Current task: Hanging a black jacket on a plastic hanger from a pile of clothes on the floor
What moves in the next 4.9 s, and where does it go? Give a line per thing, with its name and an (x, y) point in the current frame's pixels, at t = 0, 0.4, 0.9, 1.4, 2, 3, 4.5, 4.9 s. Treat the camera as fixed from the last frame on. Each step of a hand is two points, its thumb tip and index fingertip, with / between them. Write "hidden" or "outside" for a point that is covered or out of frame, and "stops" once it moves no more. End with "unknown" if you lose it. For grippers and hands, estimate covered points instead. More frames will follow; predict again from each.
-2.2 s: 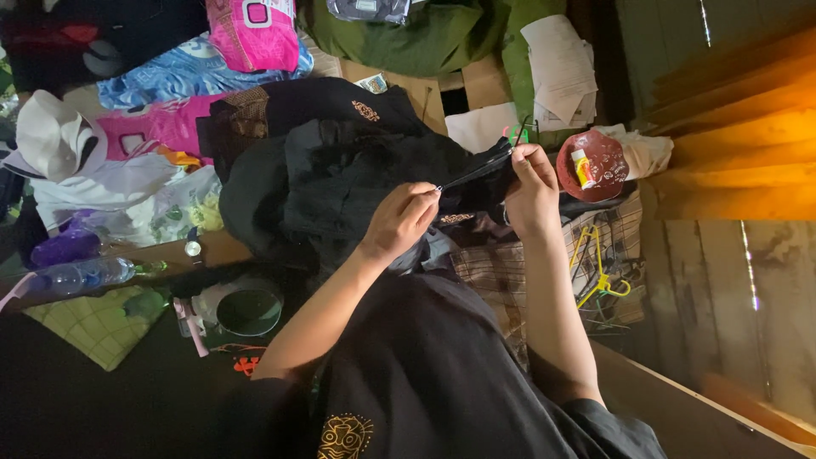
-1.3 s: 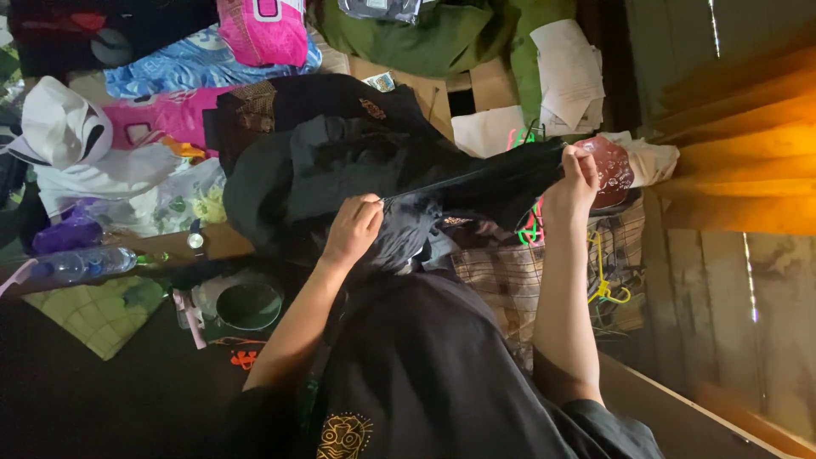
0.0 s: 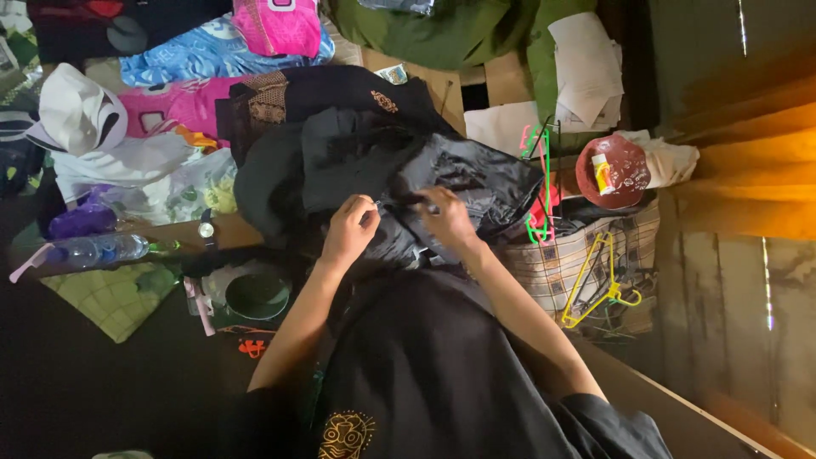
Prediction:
black jacket: (414, 191) (404, 184) (395, 191) (392, 161) (373, 194) (387, 190) (387, 185) (379, 178)
bunch of green and pink hangers: (542, 185) (542, 185) (542, 185) (542, 185) (542, 185) (542, 185) (575, 159) (566, 182)
left hand: (374, 208)/(370, 206) (346, 209)/(338, 205) (370, 249)/(364, 226) (364, 194)/(362, 172) (292, 166)/(281, 150) (341, 201)/(337, 186) (348, 201)/(345, 191) (350, 204)/(351, 195)
right hand: (420, 204)/(419, 188) (410, 205)/(406, 193) (442, 216)/(442, 208) (401, 163)/(426, 116) (454, 150)/(462, 145) (440, 235)/(442, 217) (467, 202)/(468, 193) (471, 224)/(477, 217)

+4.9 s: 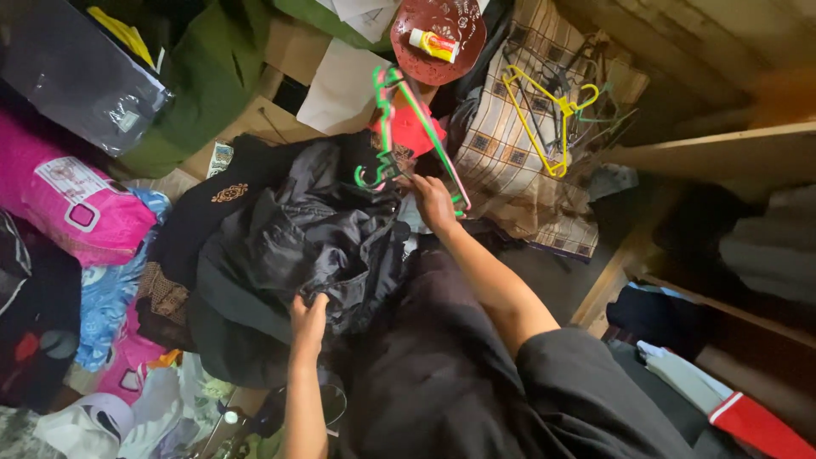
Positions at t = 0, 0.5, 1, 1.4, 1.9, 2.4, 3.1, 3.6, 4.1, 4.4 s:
black jacket: (319, 249) (341, 231) (340, 209) (333, 215) (350, 195) (365, 193) (367, 196) (303, 259) (329, 341) (342, 363)
bunch of green and pink hangers: (411, 140) (485, 140) (474, 85) stops
yellow plastic hanger: (548, 117) (548, 117) (548, 117) (548, 117) (502, 88) (547, 62) (538, 108) (364, 366) outside outside
left hand: (324, 295)/(319, 283) (320, 264)/(326, 266) (304, 222)/(303, 238) (300, 224)/(290, 232) (323, 201)/(325, 207) (323, 198)/(334, 192) (326, 222)/(320, 210) (279, 302)/(263, 281) (310, 352)/(291, 331) (305, 374)/(295, 366)
right hand: (415, 187)/(414, 176) (461, 179)/(467, 174) (448, 132)/(452, 130) (468, 131)/(474, 127) (487, 163)/(492, 163) (500, 165)/(507, 160) (505, 185)/(508, 180) (482, 191)/(476, 183) (389, 287)/(356, 294) (383, 216)/(400, 173)

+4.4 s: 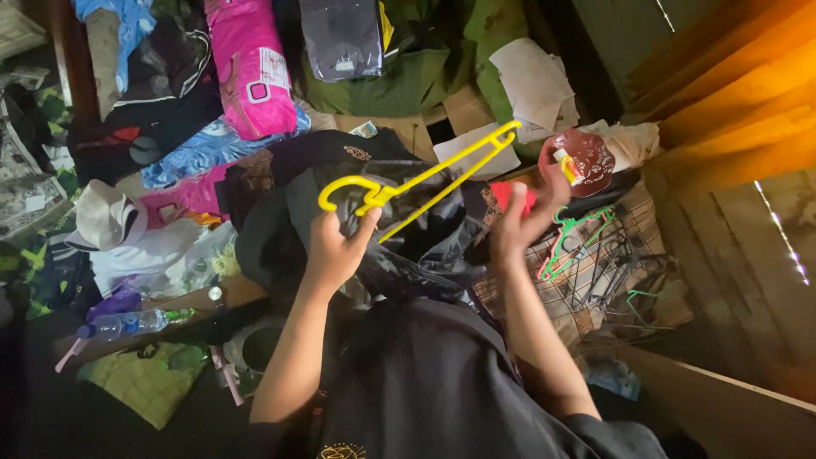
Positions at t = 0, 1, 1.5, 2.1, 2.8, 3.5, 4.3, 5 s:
black jacket: (402, 236) (420, 212) (397, 214) (422, 215) (408, 209) (422, 209) (421, 203) (401, 211)
yellow plastic hanger: (414, 189) (379, 216) (434, 199) (499, 177) (474, 188) (405, 162) (376, 164) (328, 180)
left hand: (378, 213)/(371, 206) (373, 231)/(367, 225) (379, 201)/(388, 179) (368, 207)/(360, 184) (376, 170)/(365, 162) (392, 182)/(383, 182) (371, 182)/(362, 180) (335, 196)/(334, 214)
right hand: (508, 183)/(546, 167) (482, 159)/(493, 171) (430, 180)/(457, 188) (490, 144)/(518, 165) (466, 159)/(500, 174) (482, 174)/(501, 167) (478, 202)/(493, 187) (457, 225)/(470, 209)

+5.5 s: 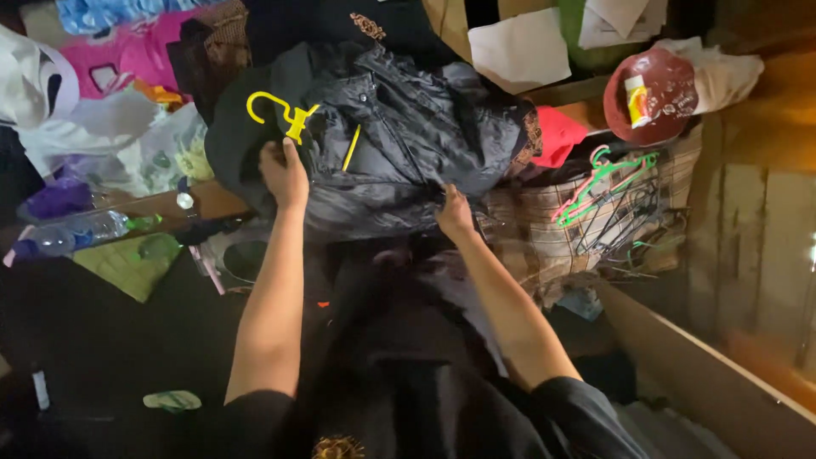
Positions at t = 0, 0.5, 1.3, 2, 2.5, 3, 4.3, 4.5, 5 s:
black jacket: (395, 153) (396, 142) (399, 145) (403, 148) (405, 156) (430, 175) (499, 226) (519, 240) (573, 300)
yellow plastic hanger: (300, 125) (306, 117) (306, 117) (310, 131) (375, 123) (493, 140) (515, 180) (550, 203) (618, 270)
left hand: (289, 140)/(276, 143) (429, 197)/(427, 183) (402, 167)/(396, 169) (316, 150)/(290, 147) (371, 156)/(368, 145) (405, 154)/(406, 135) (476, 196)/(462, 152) (509, 207)/(508, 153) (612, 283)/(649, 234)
right hand: (435, 204)/(442, 184) (435, 203)/(441, 190) (439, 201)/(444, 195) (451, 212)/(453, 208) (441, 151)/(450, 131) (495, 120)/(518, 148) (578, 268)/(592, 254) (578, 295)/(595, 290) (592, 355)/(602, 349)

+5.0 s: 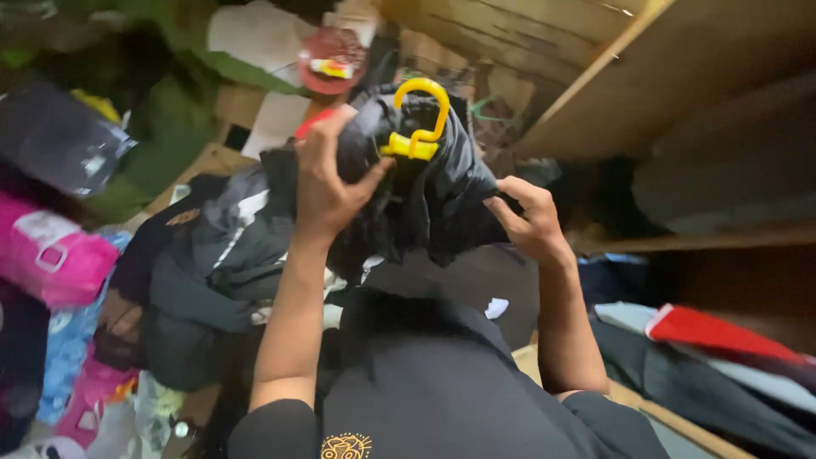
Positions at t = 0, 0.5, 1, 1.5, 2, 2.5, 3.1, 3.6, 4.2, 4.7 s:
black jacket: (414, 191) (533, 200) (595, 250) (601, 219) (591, 213) (590, 196) (575, 188) (576, 191) (552, 186) (554, 197)
yellow plastic hanger: (414, 143) (560, 165) (693, 215) (676, 214) (642, 207) (652, 193) hidden hidden hidden hidden
red and white garment: (720, 338) (720, 338) (720, 338) (720, 338) (720, 338) (720, 338) (720, 338) (620, 240) (538, 228) (529, 229)
light grey garment: (714, 363) (714, 363) (714, 363) (714, 363) (714, 363) (714, 363) (714, 363) (714, 363) (714, 363) (573, 297)
left hand: (387, 159)/(345, 114) (523, 279)/(523, 243) (500, 319)/(504, 285) (518, 254)/(527, 239) (531, 233)/(541, 215) (518, 231)/(526, 215) (515, 230)/(521, 216) (497, 229)/(505, 215) (544, 189)/(541, 170) (549, 191)/(538, 192)
right hand: (486, 201)/(486, 190) (527, 257)/(531, 242) (609, 279)/(625, 256) (586, 237)/(600, 230) (567, 211)/(569, 214) (578, 194)/(582, 198) (632, 163)/(644, 169) (631, 225)/(656, 241) (557, 217)/(586, 219) (583, 292)/(613, 314)

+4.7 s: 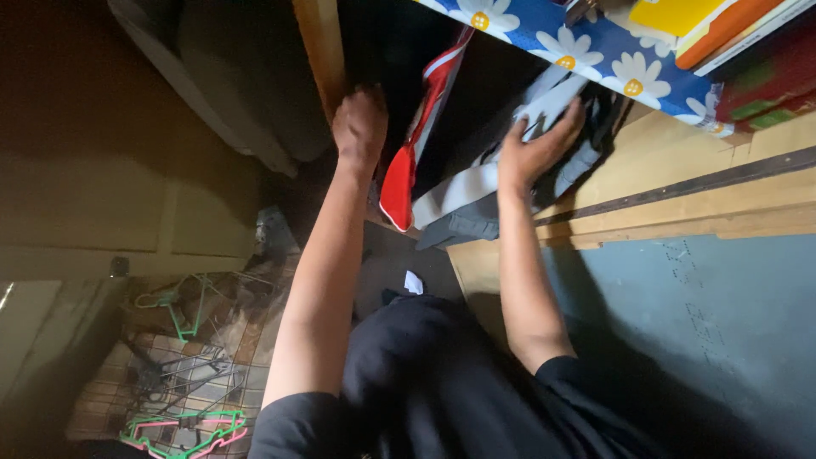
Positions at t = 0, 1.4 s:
light grey garment: (516, 140) (430, 116)
left hand: (378, 93)/(375, 106) (403, 134)/(379, 104)
right hand: (524, 118)/(572, 98) (424, 115)/(449, 75)

